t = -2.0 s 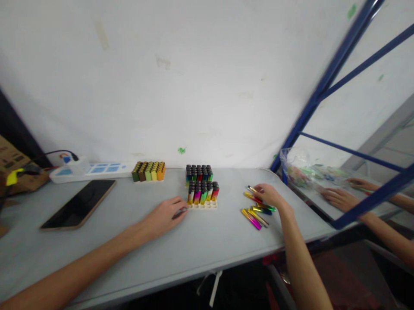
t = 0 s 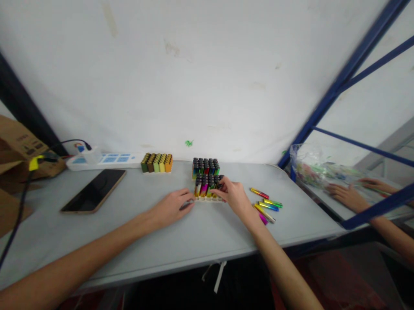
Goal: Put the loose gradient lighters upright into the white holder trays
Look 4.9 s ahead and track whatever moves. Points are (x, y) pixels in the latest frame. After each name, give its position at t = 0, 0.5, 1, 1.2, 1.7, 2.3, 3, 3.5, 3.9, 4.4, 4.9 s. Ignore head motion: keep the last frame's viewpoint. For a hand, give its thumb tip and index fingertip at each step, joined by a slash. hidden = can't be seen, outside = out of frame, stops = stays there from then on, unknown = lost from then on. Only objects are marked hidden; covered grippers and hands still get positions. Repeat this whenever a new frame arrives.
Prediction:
red-gold gradient lighter: (259, 193) (259, 191) (258, 190) (254, 185) (233, 190) (222, 190) stops
blue-gold gradient lighter: (270, 207) (270, 207) (270, 207) (270, 207) (270, 207) (270, 207) (270, 207) (270, 207) (267, 205) (245, 191) (245, 191)
green-gold gradient lighter: (272, 203) (272, 203) (272, 203) (272, 203) (272, 203) (272, 203) (272, 203) (265, 200) (271, 203) (248, 187) (248, 187)
right hand: (210, 190)/(219, 188) (245, 182)/(244, 181) (259, 193)/(258, 192) (254, 188)/(254, 186) (233, 190)/(232, 184) (225, 189)/(223, 185) (226, 188)/(223, 186) (262, 207)/(259, 196) (276, 211)/(270, 198) (263, 209)/(264, 199) (255, 217)/(251, 196)

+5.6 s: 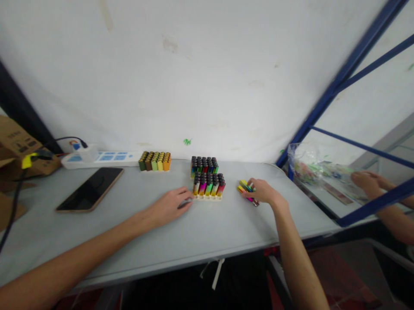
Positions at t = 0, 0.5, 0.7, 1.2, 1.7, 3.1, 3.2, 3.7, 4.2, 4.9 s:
magenta-gold gradient lighter: (248, 196) (247, 180) (236, 183) (219, 186) (199, 190) (196, 191) stops
silver-gold gradient lighter: (263, 213) (263, 213) (263, 213) (263, 213) (263, 213) (263, 213) (246, 198) (242, 190) (228, 192) (210, 189)
right hand: (243, 194)/(248, 188) (244, 182)/(245, 183) (234, 183)/(235, 183) (216, 190)/(217, 186) (198, 194)/(199, 190) (246, 197)/(245, 191) (247, 201)/(246, 195) (246, 195)/(247, 196) (224, 195)/(221, 190) (209, 192)/(208, 189)

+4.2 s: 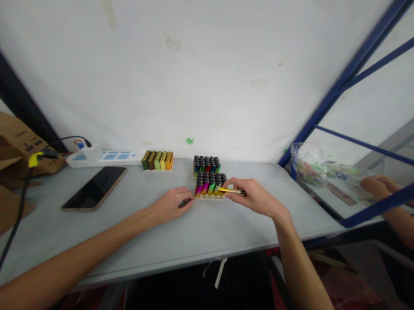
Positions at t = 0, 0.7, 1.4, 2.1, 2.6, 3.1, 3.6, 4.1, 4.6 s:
silver-gold gradient lighter: (232, 191) (213, 188) (206, 191) stops
blue-gold gradient lighter: (246, 189) (246, 189) (246, 189) (240, 188) (241, 186) (228, 188) (217, 189) (212, 190) (211, 190)
right hand: (228, 194)/(224, 190) (212, 191)/(211, 189) (206, 191)/(202, 188) (242, 191)/(243, 190) (240, 186)/(240, 184) (229, 192)/(226, 188) (216, 191)/(219, 187) (206, 190)/(216, 190) (205, 190)/(217, 194)

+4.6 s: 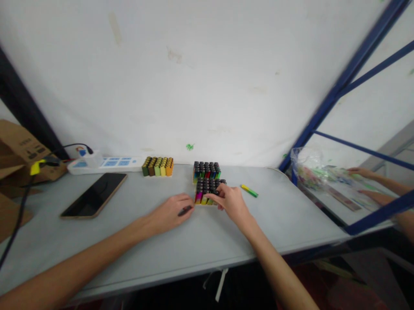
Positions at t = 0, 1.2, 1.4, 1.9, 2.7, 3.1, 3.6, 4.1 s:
green-gold gradient lighter: (250, 190) (250, 190) (250, 190) (250, 190) (242, 187) (236, 191) (219, 196) (219, 196)
right hand: (206, 196)/(217, 200) (207, 196)/(216, 203) (206, 197)/(215, 203) (251, 178)/(250, 180) (241, 190)/(239, 179) (236, 192)/(234, 188) (223, 196)/(221, 192) (223, 196)/(221, 192)

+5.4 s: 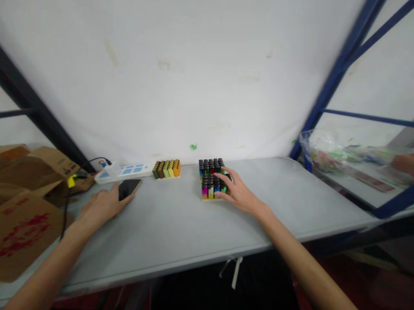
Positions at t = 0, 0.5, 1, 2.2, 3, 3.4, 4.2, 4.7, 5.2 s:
smartphone in a tan case: (124, 193) (119, 196) (113, 200) (81, 217) (71, 228) (139, 228) (225, 248) (228, 252) (226, 253)
right hand: (218, 194)/(216, 174) (224, 185)/(222, 172) (225, 184)/(222, 173) (223, 188)/(219, 177) (222, 190)/(217, 177) stops

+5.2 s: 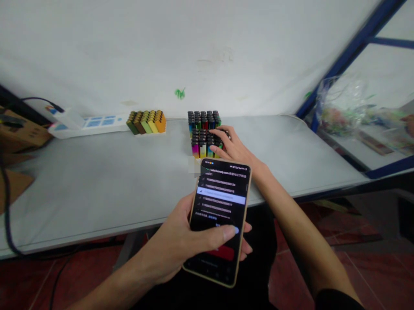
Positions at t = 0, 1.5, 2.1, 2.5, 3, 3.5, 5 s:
smartphone in a tan case: (217, 222) (211, 224) (216, 214) (202, 205) (195, 202) (196, 202) (75, 158)
left hand: (242, 229)/(241, 219) (202, 188)/(226, 197) (225, 261)/(238, 212) (194, 199)/(231, 214) (184, 191)/(223, 206) (185, 190)/(222, 203) (91, 161)/(74, 146)

